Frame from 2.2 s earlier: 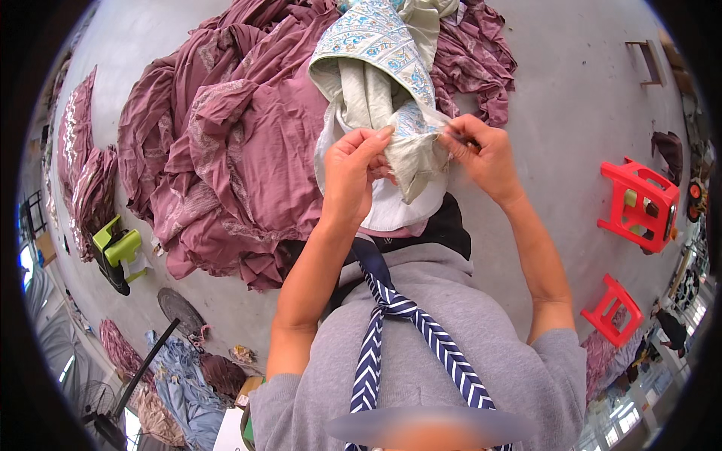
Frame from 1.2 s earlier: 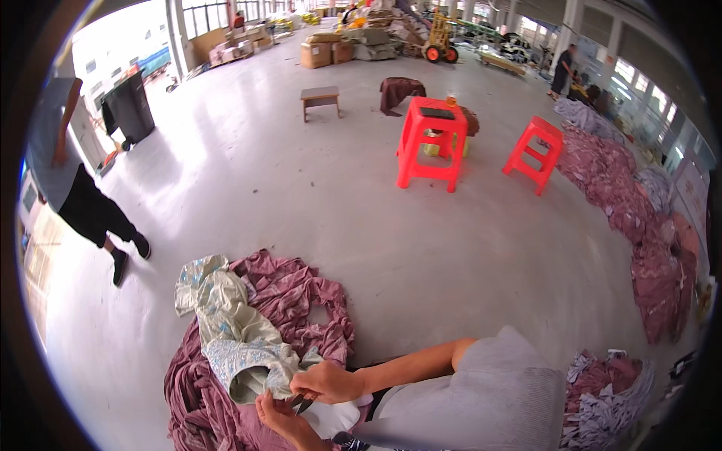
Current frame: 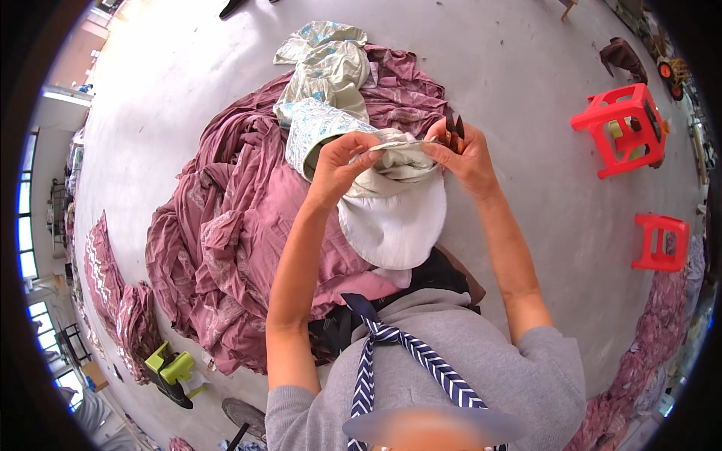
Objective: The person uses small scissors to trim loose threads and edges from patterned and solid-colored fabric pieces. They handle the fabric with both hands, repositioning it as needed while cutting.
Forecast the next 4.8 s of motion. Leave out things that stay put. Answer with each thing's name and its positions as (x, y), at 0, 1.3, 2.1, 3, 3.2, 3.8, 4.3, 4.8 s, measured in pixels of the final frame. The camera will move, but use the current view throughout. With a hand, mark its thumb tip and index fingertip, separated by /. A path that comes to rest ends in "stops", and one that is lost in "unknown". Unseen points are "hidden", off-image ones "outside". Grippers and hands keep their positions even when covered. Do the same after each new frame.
small thread snips: (455, 133) (362, 242) (369, 96) (280, 195) (302, 181) (498, 130) (512, 84) (406, 90)
pale green garment with blue floral print: (344, 130) (325, 138) (305, 131) (314, 236) (317, 227) (448, 143) (413, 141) (377, 149)
left hand: (379, 153)/(379, 150) (338, 201)/(355, 207) (236, 95)/(249, 90) (225, 247)/(239, 239) (223, 231)/(233, 225) (478, 57)/(490, 48) (415, 60)/(417, 57) (355, 90)/(354, 86)
right hand: (423, 148)/(430, 143) (363, 228)/(355, 218) (346, 95)/(353, 106) (282, 228)/(269, 227) (292, 211)/(286, 200) (483, 125)/(496, 98) (477, 97)/(477, 80) (383, 100)/(385, 95)

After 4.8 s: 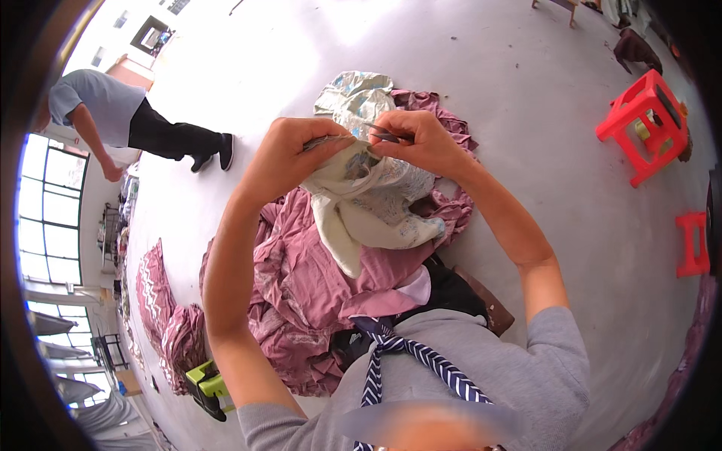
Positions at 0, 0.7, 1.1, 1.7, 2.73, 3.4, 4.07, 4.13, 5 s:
small thread snips: (390, 136) (386, 159) (378, 170) (403, 138) (483, 34) (469, 14) (521, 17) (520, 52) (409, 301)
pale green garment with blue floral print: (370, 186) (356, 194) (353, 191) (349, 166) (396, 109) (385, 106) (341, 86) (341, 86) hidden
left hand: (344, 144)/(346, 141) (346, 172)/(347, 173) (336, 171)/(339, 167) (337, 160)/(345, 166) (390, 40)/(393, 44) (361, 35)/(370, 28) (291, 109)/(294, 100) (280, 143)/(283, 135) (298, 324)/(282, 320)
right hand: (372, 148)/(375, 143) (374, 170)/(377, 167) (364, 183)/(368, 179) (387, 150)/(388, 152) (453, 36)/(454, 42) (439, 15)/(442, 19) (500, 14)/(484, 19) (508, 50)/(492, 55) (414, 300)/(407, 293)

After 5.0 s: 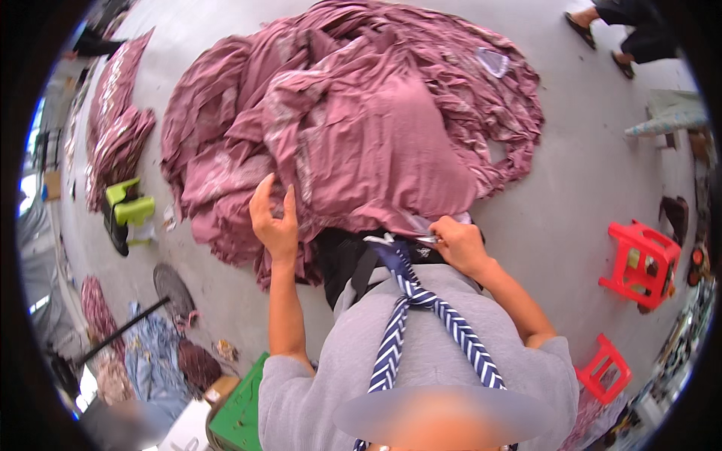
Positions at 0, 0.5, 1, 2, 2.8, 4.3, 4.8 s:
small thread snips: (430, 239) (431, 243) (462, 221) (470, 157) (453, 158) (407, 177) (420, 162)
dusty pink patterned garment: (378, 152) (366, 158) (362, 161) (383, 138) (387, 136) (377, 143) (370, 145)
left hand: (289, 191)/(272, 178) (253, 180)/(247, 169) (247, 177)/(220, 168) (344, 146)/(360, 149) (366, 206)/(357, 137) (360, 170)/(377, 165) (352, 162)/(375, 163)
right hand: (435, 241)/(435, 230) (413, 261)/(414, 261) (457, 227)/(461, 204) (459, 164)/(468, 173) (438, 162)/(438, 176) (410, 186)/(420, 175) (422, 171)/(427, 162)

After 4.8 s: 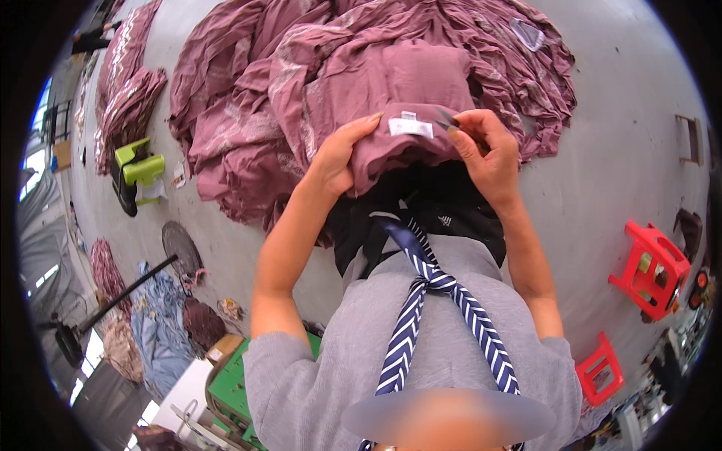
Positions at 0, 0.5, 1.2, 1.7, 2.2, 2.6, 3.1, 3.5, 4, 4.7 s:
small thread snips: (450, 123) (411, 163) (367, 250) (459, 147) (419, 207) (501, 143) (494, 158) (514, 154) (474, 164) (474, 202)
dusty pink patterned garment: (395, 101) (399, 100) (407, 123) (329, 115) (369, 155) (366, 151) (370, 155) (359, 152) (366, 149) (351, 146)
left hand: (375, 117)/(400, 120) (369, 104)/(384, 106) (356, 180)/(366, 152) (140, 180)/(148, 154) (272, 91)/(269, 79) (467, 147)/(466, 140) (459, 149)/(459, 140) (442, 122)/(448, 133) (445, 123)/(447, 124) (430, 158)/(432, 153)
right hand: (452, 133)/(458, 124) (415, 174)/(424, 156) (360, 252)/(356, 238) (464, 156)/(473, 128) (433, 202)/(432, 179) (486, 149)/(485, 138) (476, 157)/(476, 157) (497, 151)/(494, 156) (467, 166)/(477, 159) (463, 180)/(474, 166)

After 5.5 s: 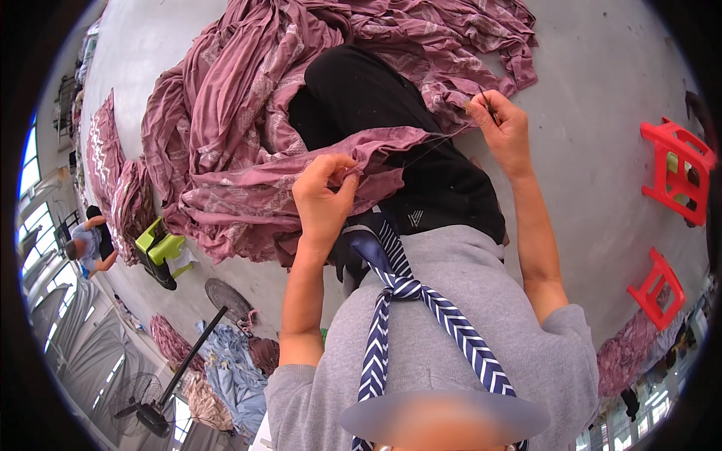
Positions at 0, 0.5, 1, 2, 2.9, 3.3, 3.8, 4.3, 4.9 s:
small thread snips: (491, 108) (424, 142) (449, 126) (472, 125) (392, 151) (430, 143) (510, 155) (396, 179) (385, 169)
left hand: (351, 173)/(350, 164) (381, 186)/(367, 198) (381, 196)/(386, 191) (373, 182)/(356, 186) (357, 188)/(339, 186) (350, 187)/(336, 182) (339, 176)/(341, 158) (326, 169)/(334, 156) (331, 172)/(338, 162)
right hand: (469, 106)/(473, 112) (412, 153)/(411, 150) (420, 147)/(428, 154) (449, 115)/(454, 121) (399, 158)/(403, 156) (422, 151)/(403, 174) (504, 149)/(516, 155) (401, 187)/(407, 172) (391, 179)/(398, 165)

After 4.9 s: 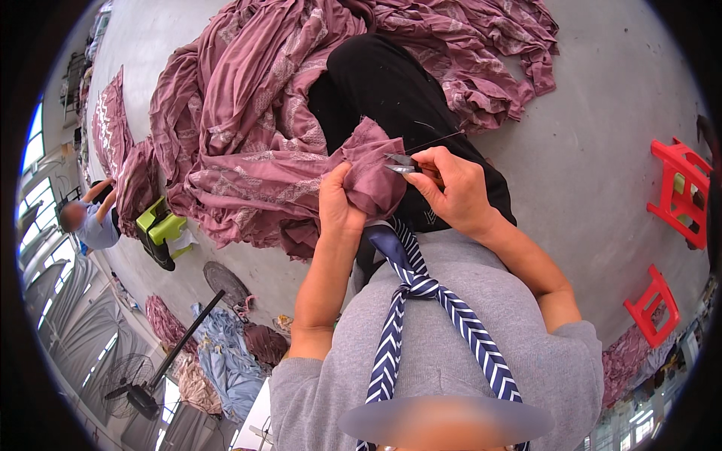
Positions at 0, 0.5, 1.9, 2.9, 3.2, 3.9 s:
small thread snips: (406, 163) (440, 152) (469, 126) (408, 99) (418, 138) (381, 145)
dusty pink patterned garment: (288, 180) (289, 183) (344, 170) (340, 172) stops
left hand: (348, 162)/(355, 152) (342, 162)/(355, 149) (343, 156)/(325, 149) (338, 157)/(332, 145) (334, 161)/(326, 155) (344, 167)/(325, 166)
right hand: (411, 174)/(420, 160) (414, 163)/(416, 145) (445, 137)/(454, 144) (391, 121)/(389, 119) (403, 141)/(403, 122) (388, 152)/(398, 138)

